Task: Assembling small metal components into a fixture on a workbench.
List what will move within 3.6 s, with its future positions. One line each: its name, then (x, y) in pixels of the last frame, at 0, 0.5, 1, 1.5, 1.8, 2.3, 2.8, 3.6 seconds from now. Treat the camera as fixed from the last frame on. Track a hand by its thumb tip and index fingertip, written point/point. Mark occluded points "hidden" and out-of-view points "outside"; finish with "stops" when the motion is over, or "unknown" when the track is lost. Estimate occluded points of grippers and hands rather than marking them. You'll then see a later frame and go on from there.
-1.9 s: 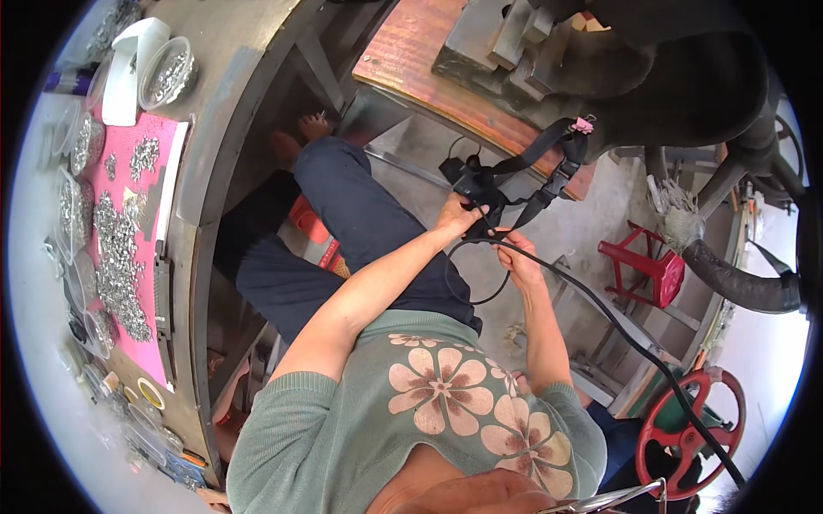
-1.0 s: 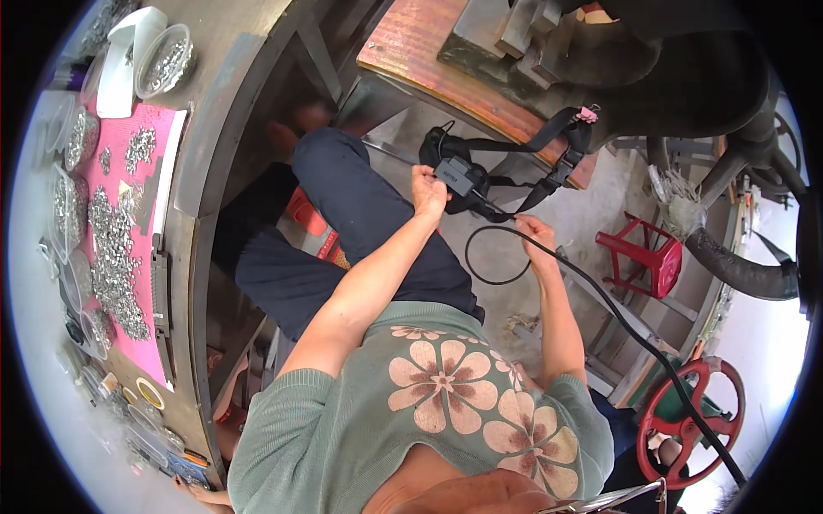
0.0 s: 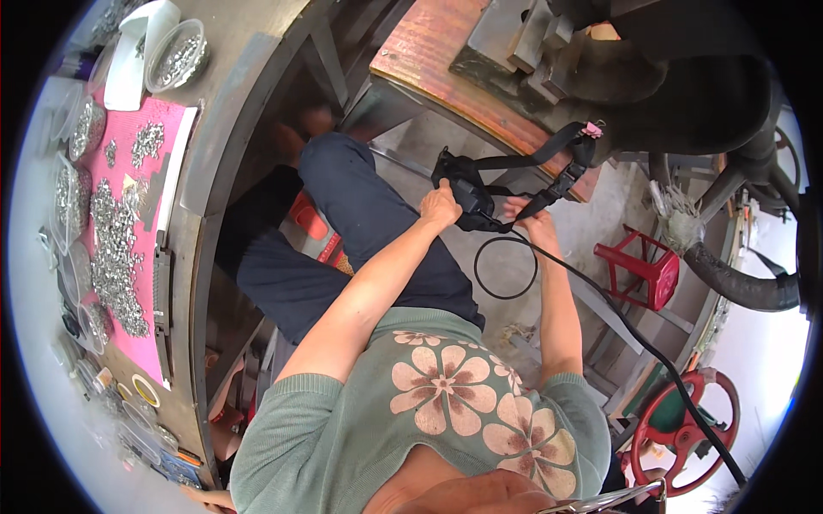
black cable: (553, 257) (553, 257) (553, 257) (553, 257) (553, 257) (553, 257) (547, 244) (572, 260)
left hand: (453, 205)/(443, 188) (456, 202)/(446, 187) (448, 191)/(442, 176) (448, 194)/(439, 173) (451, 201)/(446, 181) (453, 192)/(450, 177) (452, 194)/(459, 185) (494, 273)/(500, 259)
right hand: (522, 216)/(515, 208) (462, 207)/(465, 184) (475, 199)/(476, 173) (478, 200)/(467, 179) (481, 205)/(472, 183) (478, 208)/(476, 181) (535, 237)/(532, 228) (439, 256)/(447, 231)

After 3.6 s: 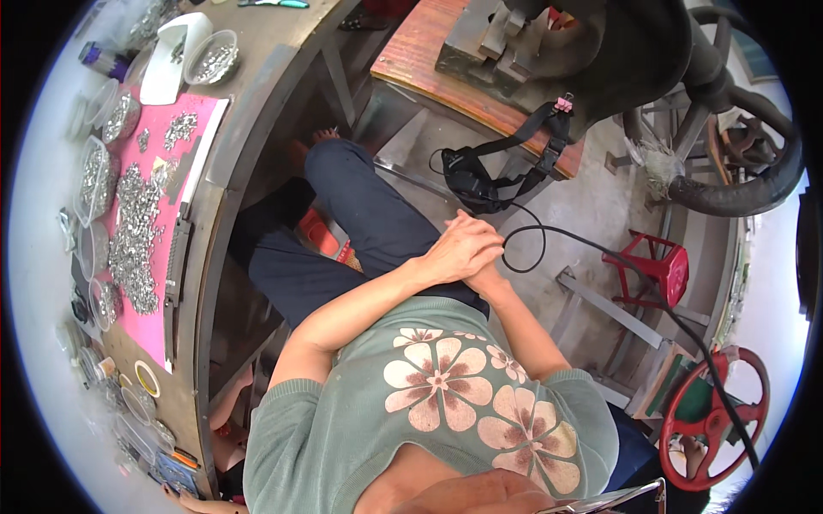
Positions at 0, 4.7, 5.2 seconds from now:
right hand: (443, 247)/(449, 222) (187, 152)/(167, 162) (208, 217)/(186, 199)

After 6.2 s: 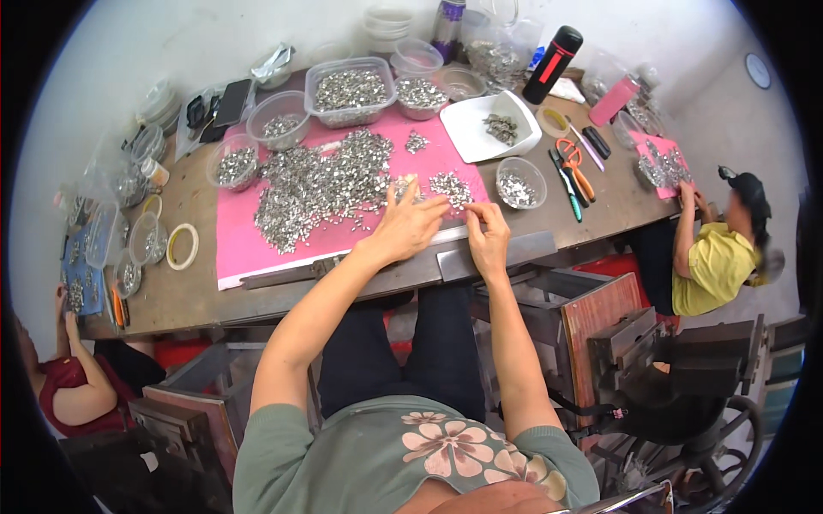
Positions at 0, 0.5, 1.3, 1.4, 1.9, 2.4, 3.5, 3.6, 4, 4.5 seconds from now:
left hand: (434, 222)/(445, 205) (439, 209)/(443, 204) (444, 209)/(443, 202) (442, 210)/(441, 203) (429, 205)/(432, 200) (423, 207)/(421, 201) unknown
right hand: (467, 212)/(465, 207) (457, 214)/(457, 208) (464, 214)/(463, 209) (461, 216)/(460, 209) (447, 211)/(448, 208) (441, 212)/(443, 205) (730, 381)/(759, 272) (733, 387)/(765, 280) (718, 326)/(721, 215) (561, 199)/(565, 172)

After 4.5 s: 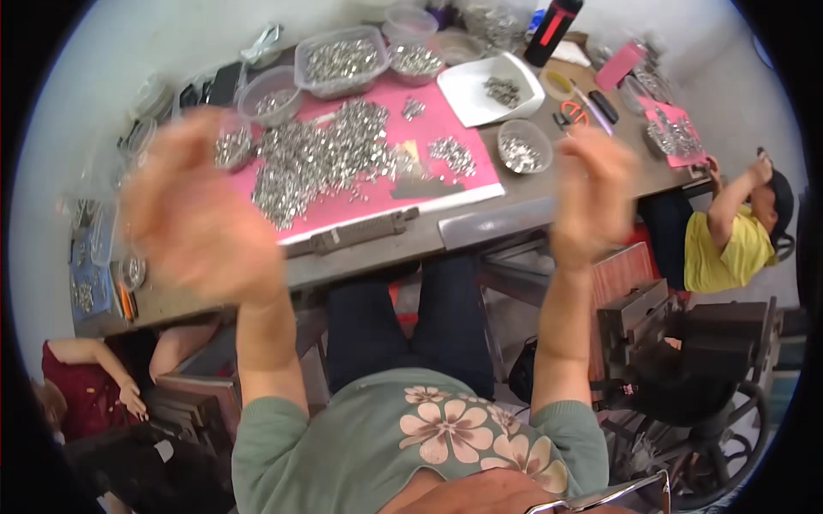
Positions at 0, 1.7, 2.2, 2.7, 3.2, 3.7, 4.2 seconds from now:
right hand: (567, 166)/(570, 137) (755, 391)/(782, 358) (464, 185)/(464, 181) (459, 178)/(460, 174) (398, 222)/(397, 217) (461, 187)/(460, 182) (471, 175)/(473, 173)

